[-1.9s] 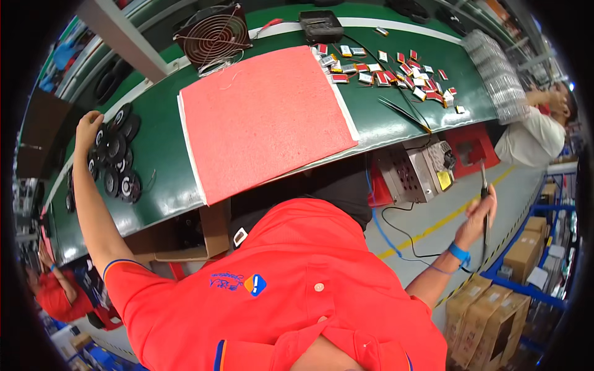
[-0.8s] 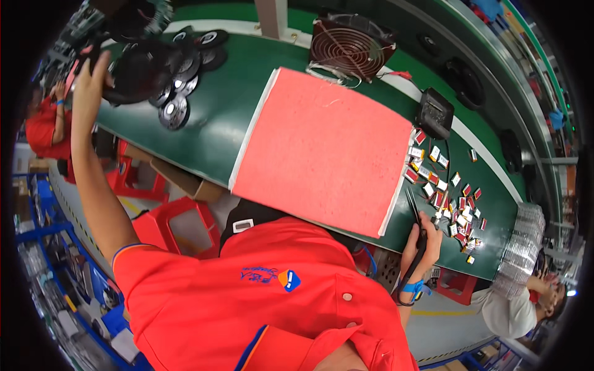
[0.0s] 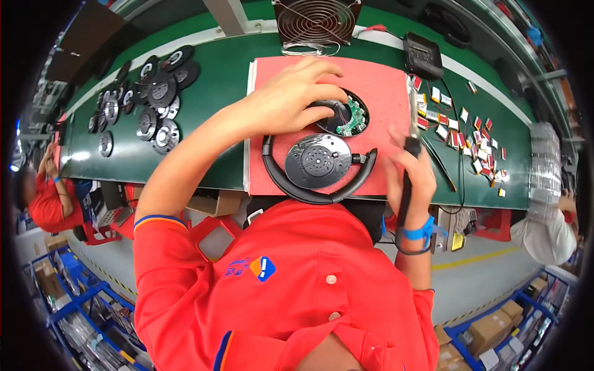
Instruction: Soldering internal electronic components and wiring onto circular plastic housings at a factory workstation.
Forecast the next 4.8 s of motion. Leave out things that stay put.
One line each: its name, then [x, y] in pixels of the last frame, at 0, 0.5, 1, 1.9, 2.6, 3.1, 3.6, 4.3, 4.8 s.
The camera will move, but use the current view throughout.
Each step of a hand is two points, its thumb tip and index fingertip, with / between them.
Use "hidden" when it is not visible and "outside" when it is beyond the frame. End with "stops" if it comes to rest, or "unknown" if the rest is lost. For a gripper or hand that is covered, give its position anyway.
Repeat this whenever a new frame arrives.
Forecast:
black headphones with exposed circuit board: [320, 148] [323, 141] [304, 131] [296, 134] stops
round black speaker plate with wire: [165, 136] [165, 136] [208, 142] [280, 138] [278, 136] [277, 144] [280, 140] stops
black-handled soldering iron: [412, 148] [380, 96] [355, 82] [357, 60] [352, 71] [357, 73] [345, 75] [333, 80] [455, 171]
left hand: [329, 111]/[342, 98] [263, 134]/[262, 116] [216, 123]/[212, 125] [316, 87]/[318, 84] [311, 86]/[316, 90] [315, 99]/[317, 97] [304, 86]/[308, 92] [301, 83]/[303, 87] [299, 79]/[301, 85]
right hand: [389, 158]/[395, 153] [363, 125]/[358, 106] [342, 111]/[336, 93] [327, 87]/[335, 68] [327, 99]/[330, 76] [330, 103]/[338, 82] [319, 100]/[321, 82] [315, 104]/[313, 91] [441, 177]/[445, 167]

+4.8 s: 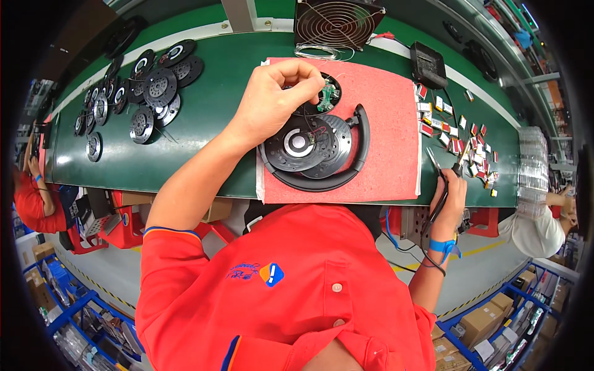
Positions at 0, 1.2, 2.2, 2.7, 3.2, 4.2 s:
black-handled soldering iron: [455, 173] [393, 108] [413, 97] [412, 93] [369, 76] [363, 79]
metal tweezers with yellow end: [436, 165] [360, 105] [383, 92] [390, 102] [387, 100] [381, 95]
right hand: [441, 179]/[446, 170] [375, 119]/[377, 118] [394, 109]/[399, 109] [389, 105]/[395, 97] [342, 100]/[351, 84] [338, 104]/[348, 86]

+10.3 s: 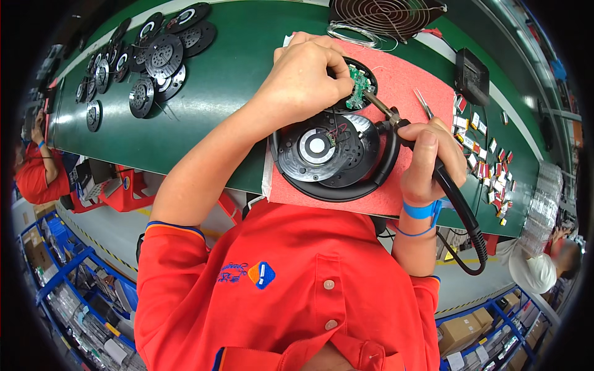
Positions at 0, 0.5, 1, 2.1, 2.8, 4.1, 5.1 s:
black-handled soldering iron: [415, 138] [412, 141] [408, 139] [406, 139] [411, 139] [406, 134] [495, 137]
right hand: [424, 130]/[410, 130] [419, 132]/[406, 132] [414, 130]/[403, 131] [413, 131]/[400, 131] [420, 133]/[405, 133] [405, 123]/[397, 129] [475, 131]/[484, 128]

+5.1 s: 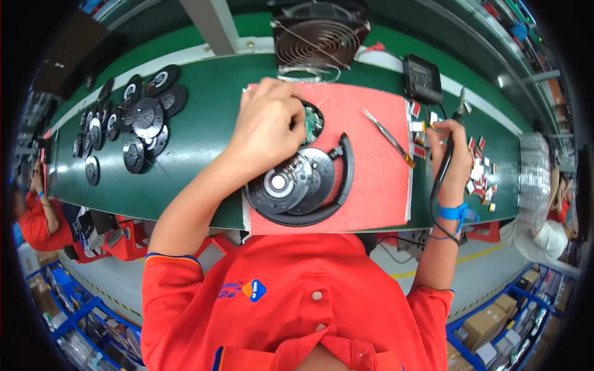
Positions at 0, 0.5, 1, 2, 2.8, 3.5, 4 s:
black-handled soldering iron: [455, 128] [453, 125] [381, 128] [358, 112] [356, 162] stops
small battery with yellow tape: [433, 121] [418, 124] [382, 123] [273, 131] [276, 125] stops
left hand: [296, 122]/[293, 125] [330, 126]/[324, 113] [333, 141]/[334, 130] [299, 123]/[294, 124] [289, 127]/[284, 127] stops
right hand: [434, 130]/[442, 124] [429, 122]/[437, 118] [347, 134]/[357, 125] [323, 139]/[336, 120] [366, 159]/[353, 157] unknown

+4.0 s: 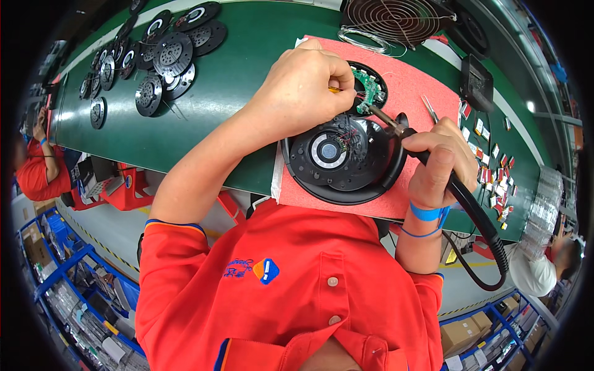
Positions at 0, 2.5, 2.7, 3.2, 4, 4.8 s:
black headphones with exposed circuit board: [346, 139] [356, 139] [353, 136] [492, 133] [503, 69] [503, 69]
round black speaker plate with wire: [329, 151] [339, 152] [344, 149] [482, 122] [489, 45] [489, 45]
black-handled soldering iron: [420, 148] [414, 191] [401, 189] [547, 223] [477, 95] [452, 139]
small battery with yellow tape: [333, 90] hidden hidden [501, 72] hidden hidden
left hand: [343, 92]/[338, 89] [353, 98]/[352, 95] [350, 82]/[348, 77] [286, 55]/[284, 53] [286, 73]/[284, 72] [267, 59]/[266, 58]
right hand: [429, 140]/[412, 140] [382, 210]/[399, 199] [369, 203]/[387, 202] [505, 218]/[530, 228] [463, 101]/[470, 89] [436, 146]/[445, 135]

